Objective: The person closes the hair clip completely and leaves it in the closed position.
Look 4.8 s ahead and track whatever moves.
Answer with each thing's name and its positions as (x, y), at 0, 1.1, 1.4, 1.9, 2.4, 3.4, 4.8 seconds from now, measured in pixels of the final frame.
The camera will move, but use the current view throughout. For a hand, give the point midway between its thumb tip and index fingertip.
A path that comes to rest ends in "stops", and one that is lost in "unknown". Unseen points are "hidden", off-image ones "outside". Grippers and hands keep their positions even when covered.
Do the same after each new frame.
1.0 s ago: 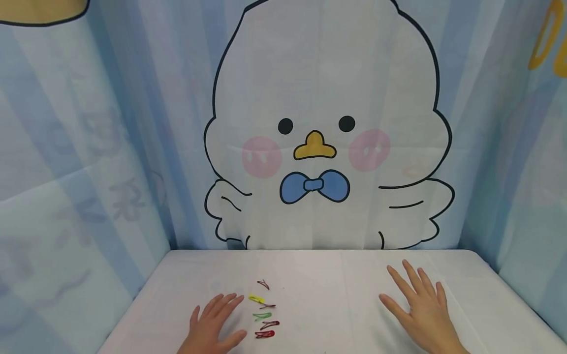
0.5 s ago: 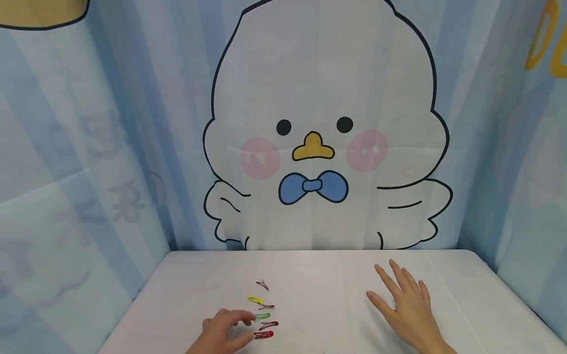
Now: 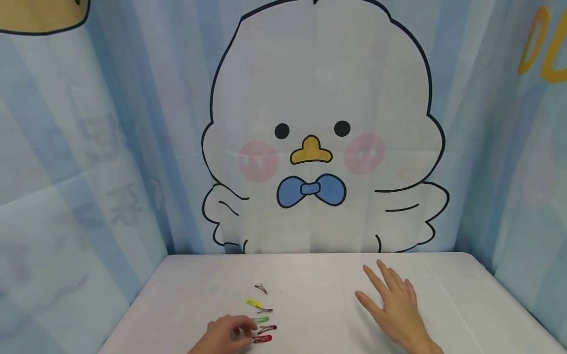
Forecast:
red snap hair clip: (262, 339) (264, 336) (266, 328) (276, 314) (287, 306) (305, 298) (307, 297)
left hand: (257, 333) (258, 332) (258, 325) (270, 313) (282, 301) (299, 291) (302, 293)
right hand: (360, 278) (334, 283) (328, 283) (318, 284) (308, 287) (312, 294) (314, 295)

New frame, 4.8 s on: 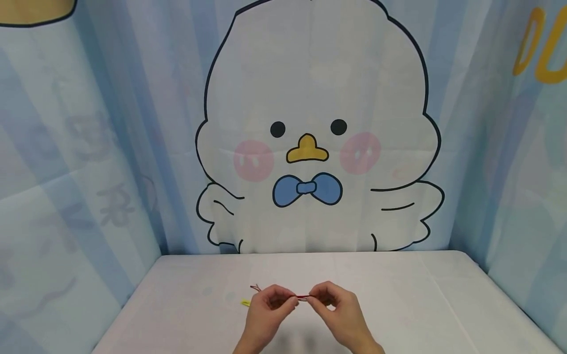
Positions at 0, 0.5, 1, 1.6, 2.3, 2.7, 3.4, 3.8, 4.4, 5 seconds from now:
red snap hair clip: (303, 298) (303, 299) (303, 298) (307, 294) (321, 286) (331, 281) (348, 283) (349, 289) (350, 293) (352, 294)
left hand: (298, 293) (300, 296) (297, 294) (299, 293) (270, 290) (258, 302) (253, 319) (254, 324) (257, 330) (258, 328)
right hand: (310, 295) (311, 295) (308, 297) (313, 295) (327, 287) (338, 280) (352, 282) (353, 288) (355, 288) (357, 280)

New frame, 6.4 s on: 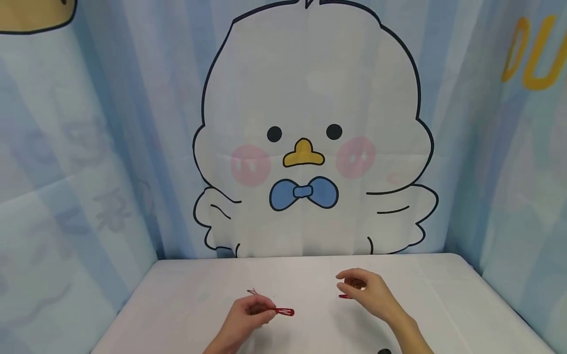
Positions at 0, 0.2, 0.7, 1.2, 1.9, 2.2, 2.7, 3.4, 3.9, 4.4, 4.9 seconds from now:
red snap hair clip: (283, 312) (284, 308) (290, 303) (298, 304) (298, 306) (297, 310) (298, 310) (300, 309) (304, 304) (321, 298) (342, 295)
left hand: (278, 306) (278, 302) (284, 298) (290, 299) (293, 304) (292, 306) (294, 308) (294, 306) (286, 298) (263, 298) (246, 307)
right hand: (338, 280) (334, 283) (319, 291) (307, 300) (305, 302) (303, 306) (304, 306) (303, 310) (309, 303) (325, 298) (345, 296)

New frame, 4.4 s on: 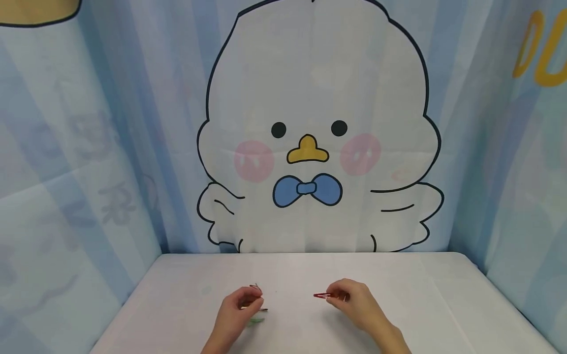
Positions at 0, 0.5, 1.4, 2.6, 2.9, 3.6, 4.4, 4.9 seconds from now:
red snap hair clip: (323, 295) (344, 292) (352, 305) stops
green snap hair clip: (256, 321) (256, 321) (256, 321) (257, 321) (255, 317) (263, 305) (291, 298) (301, 298)
left hand: (265, 294) (249, 302) (248, 312) (252, 317) (250, 315) (261, 302) (285, 293) (296, 291)
right hand: (328, 295) (348, 294) (357, 302) (359, 289) (361, 285) (352, 279) (323, 288) (309, 293)

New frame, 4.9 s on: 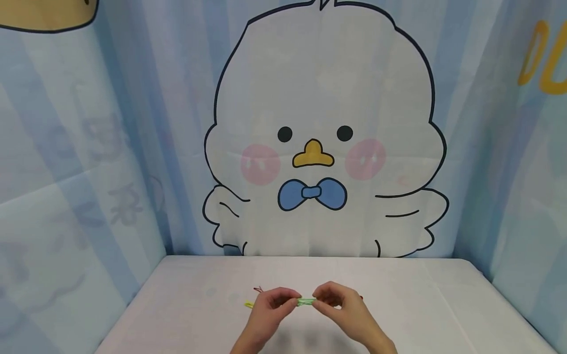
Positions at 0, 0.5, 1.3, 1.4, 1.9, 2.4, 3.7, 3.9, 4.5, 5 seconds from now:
green snap hair clip: (306, 302) (307, 302) (306, 301) (306, 302) (307, 300) (308, 301) (326, 293) (334, 293) (353, 301) (359, 315)
left hand: (301, 294) (303, 297) (301, 299) (302, 299) (300, 297) (301, 297) (260, 290) (255, 292) (244, 292) (245, 298)
right hand: (314, 297) (315, 298) (313, 300) (314, 300) (310, 300) (311, 300) (331, 294) (339, 293) (358, 302) (365, 313)

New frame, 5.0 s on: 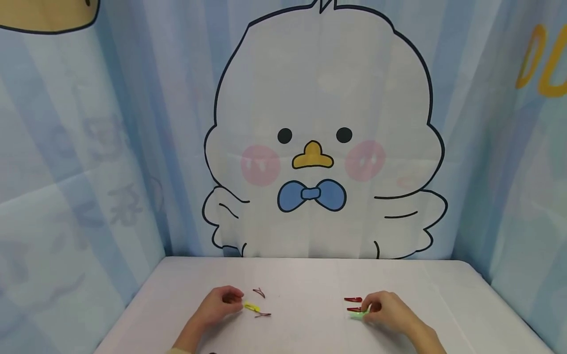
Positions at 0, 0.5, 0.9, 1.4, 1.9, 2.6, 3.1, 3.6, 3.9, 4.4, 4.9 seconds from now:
yellow snap hair clip: (252, 308) (252, 308) (253, 307) (251, 307) (257, 295) (286, 296) (302, 300) stops
left hand: (244, 299) (248, 303) (249, 303) (247, 303) (253, 292) (281, 291) (295, 294) (300, 297) stops
right hand: (364, 314) (364, 317) (364, 312) (359, 305) (351, 299) (330, 292) (313, 294) (311, 301) stops

